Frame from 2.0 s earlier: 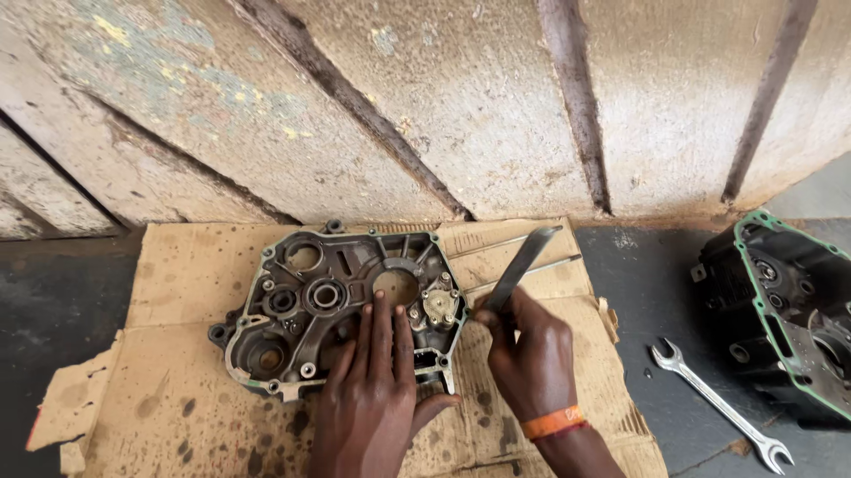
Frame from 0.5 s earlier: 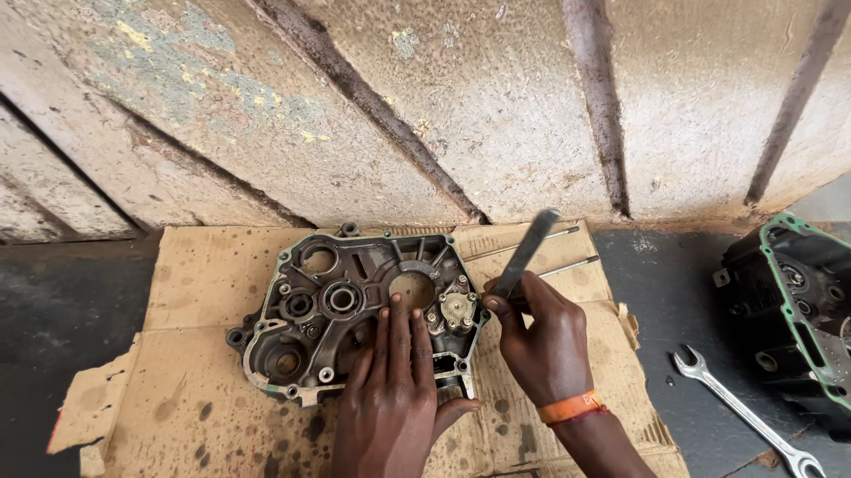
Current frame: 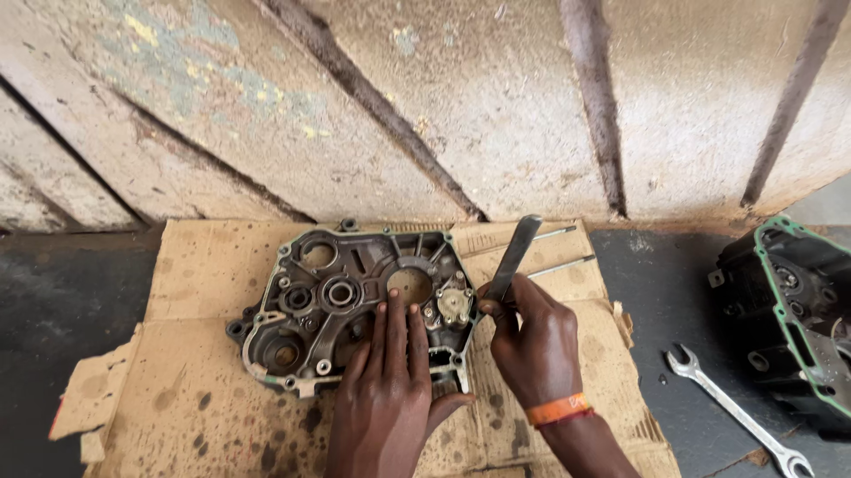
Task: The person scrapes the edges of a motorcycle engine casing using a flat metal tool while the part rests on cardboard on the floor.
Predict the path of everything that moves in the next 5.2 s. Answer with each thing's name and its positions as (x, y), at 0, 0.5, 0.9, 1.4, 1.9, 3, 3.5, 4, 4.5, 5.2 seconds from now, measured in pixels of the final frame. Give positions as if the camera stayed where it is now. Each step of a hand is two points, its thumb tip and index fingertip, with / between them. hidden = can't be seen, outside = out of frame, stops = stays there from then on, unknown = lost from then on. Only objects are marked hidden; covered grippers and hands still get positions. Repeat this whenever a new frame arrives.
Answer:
flat metal scraper: (512, 260) (511, 266) (508, 258) (510, 270) (514, 271) (529, 259) (524, 261) (523, 270) (510, 284) (507, 290)
right hand: (490, 298)/(490, 298) (488, 301)/(486, 297) (488, 300)/(488, 297) (491, 304)/(490, 299) (491, 306)/(492, 303) (488, 310)/(497, 312) (487, 312)/(492, 308) (486, 316)/(490, 311) stops

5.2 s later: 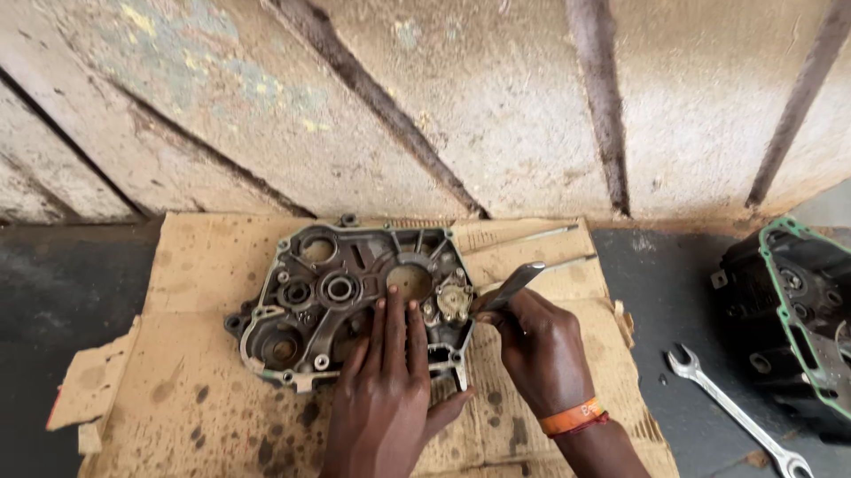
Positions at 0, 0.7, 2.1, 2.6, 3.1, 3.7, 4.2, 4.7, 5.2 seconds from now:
flat metal scraper: (507, 289) (504, 285) (504, 290) (513, 289) (511, 286) (509, 294) (515, 277) (511, 257) (499, 262)
right hand: (491, 316)/(489, 312) (488, 312)/(479, 303) (490, 317)/(483, 311) (491, 315)/(487, 308) (486, 314)/(487, 310) (481, 326)/(482, 317) (491, 309)/(489, 300) stops

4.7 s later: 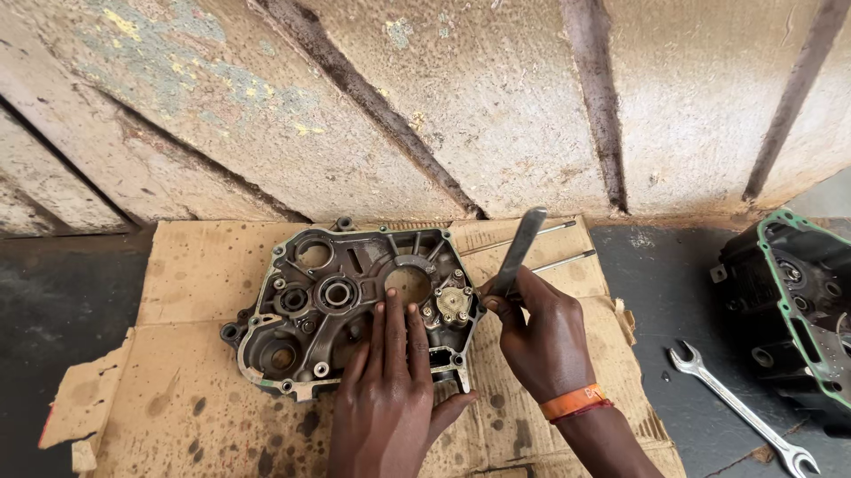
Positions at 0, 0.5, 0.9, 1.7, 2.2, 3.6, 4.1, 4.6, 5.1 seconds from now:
engine casing half with two long studs: (356, 307) (359, 310) (359, 305) (354, 302) (355, 297) (350, 291) stops
flat metal scraper: (515, 255) (502, 261) (498, 258) (499, 235) (500, 237) (504, 234) (507, 233) (508, 239) (512, 244)
left hand: (475, 397)/(409, 306) (476, 393)/(408, 306) (477, 387)/(409, 301) (474, 383)/(405, 297) (428, 370)/(403, 292) (394, 378)/(395, 280) stops
right hand: (493, 299)/(491, 292) (492, 300)/(490, 294) (488, 294)/(489, 288) (485, 284)/(480, 275) (489, 282)/(485, 274) (482, 279)/(480, 275) (484, 278)/(485, 276) (485, 279)/(485, 274) (491, 281)/(484, 275)

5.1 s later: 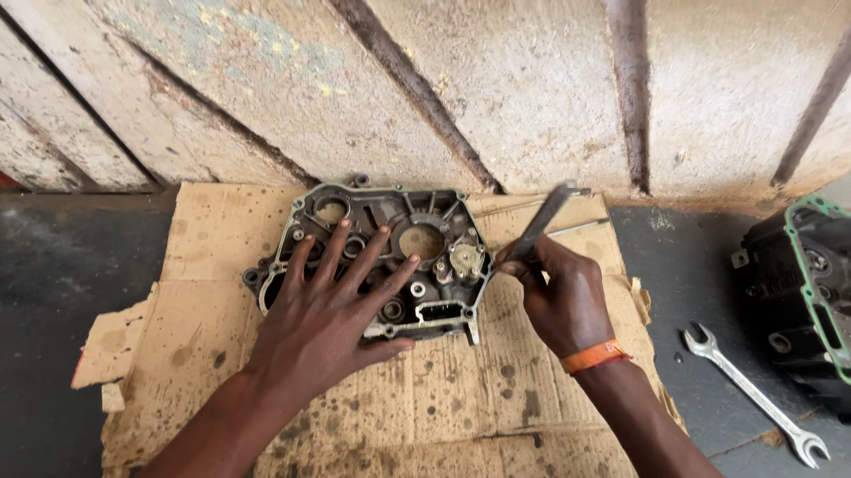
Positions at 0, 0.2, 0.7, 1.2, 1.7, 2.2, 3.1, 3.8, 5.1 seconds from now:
flat metal scraper: (535, 228) (533, 227) (538, 220) (529, 217) (530, 217) (534, 218) (516, 262) (518, 260) (530, 330)
right hand: (511, 264)/(505, 258) (515, 267)/(506, 261) (507, 262)/(506, 255) (501, 256)/(501, 256) (503, 261)/(504, 255) (500, 265)/(502, 262) (489, 302)/(486, 298) (490, 304)/(491, 302) (501, 333)/(487, 321)

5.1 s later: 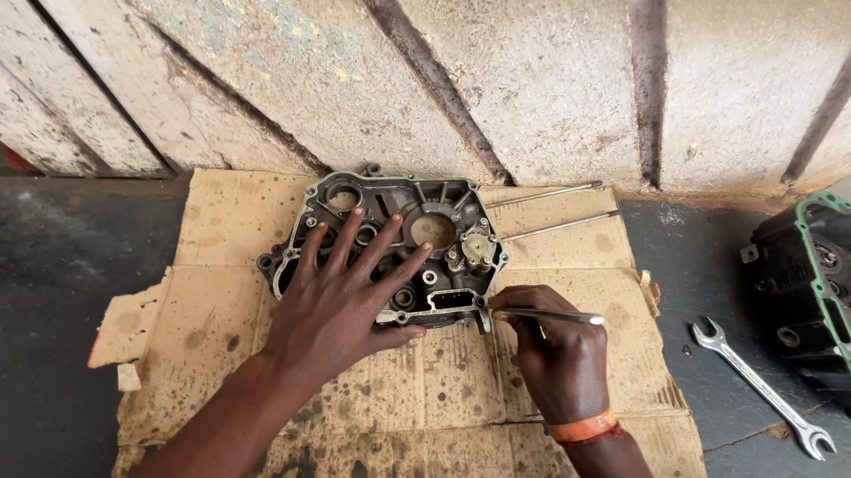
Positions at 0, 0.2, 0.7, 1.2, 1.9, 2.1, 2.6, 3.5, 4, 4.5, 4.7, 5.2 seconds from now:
engine casing half with two long studs: (384, 251) (384, 253) (381, 251) (384, 251) (383, 249) (384, 250) (384, 249) (383, 252) (387, 252) (407, 294) (410, 324) (398, 397)
flat metal scraper: (543, 315) (529, 322) (535, 303) (532, 282) (533, 270) (561, 248) (548, 240) (544, 244) (540, 241) (583, 227) (593, 224) (613, 220)
left hand: (421, 341)/(429, 246) (420, 342)/(427, 246) (421, 340)/(427, 245) (422, 342)/(428, 247) (423, 339)/(429, 246) (423, 340)/(430, 245) (422, 339)/(429, 247) (417, 343)/(436, 216) (423, 343)/(427, 246) (471, 376)/(436, 293) (470, 405)/(424, 339) (499, 450)/(407, 372)
right hand: (514, 319)/(501, 307) (518, 328)/(496, 309) (513, 322)/(499, 313) (508, 317)/(501, 310) (502, 305)/(508, 300) (505, 297)/(512, 294) (500, 296)/(507, 297) (498, 299)/(502, 299) (499, 297)/(500, 292) (531, 280)/(531, 273) (538, 276)/(539, 270) (551, 266)/(552, 260)

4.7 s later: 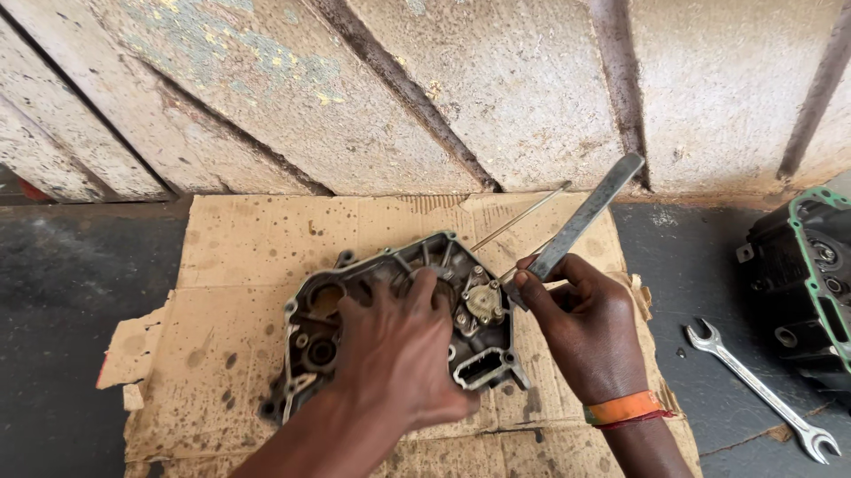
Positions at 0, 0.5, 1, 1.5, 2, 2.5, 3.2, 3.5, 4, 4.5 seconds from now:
engine casing half with two long studs: (399, 332) (387, 404) (345, 241) (363, 200) (372, 234) (341, 234) (337, 294) (352, 300) (394, 251) (415, 246)
flat metal scraper: (574, 227) (593, 223) (616, 222) (612, 224) (605, 224) (600, 234) (466, 226) (498, 234) (587, 292) (533, 353)
left hand: (458, 411)/(414, 345) (485, 455)/(397, 379) (485, 227)/(359, 221) (496, 178)/(385, 181) (517, 230)/(417, 230) (415, 287)/(329, 217) (403, 323)/(390, 251) (245, 294)/(188, 314) (219, 196)/(270, 239) (270, 146)/(291, 163)
right hand: (522, 281)/(524, 275) (533, 271)/(536, 264) (546, 261)/(547, 254) (544, 262)/(545, 255) (539, 261)/(541, 256) (523, 266)/(518, 258) (430, 276)/(434, 266) (442, 285)/(452, 274) (479, 301)/(498, 306) (509, 292)/(512, 293)

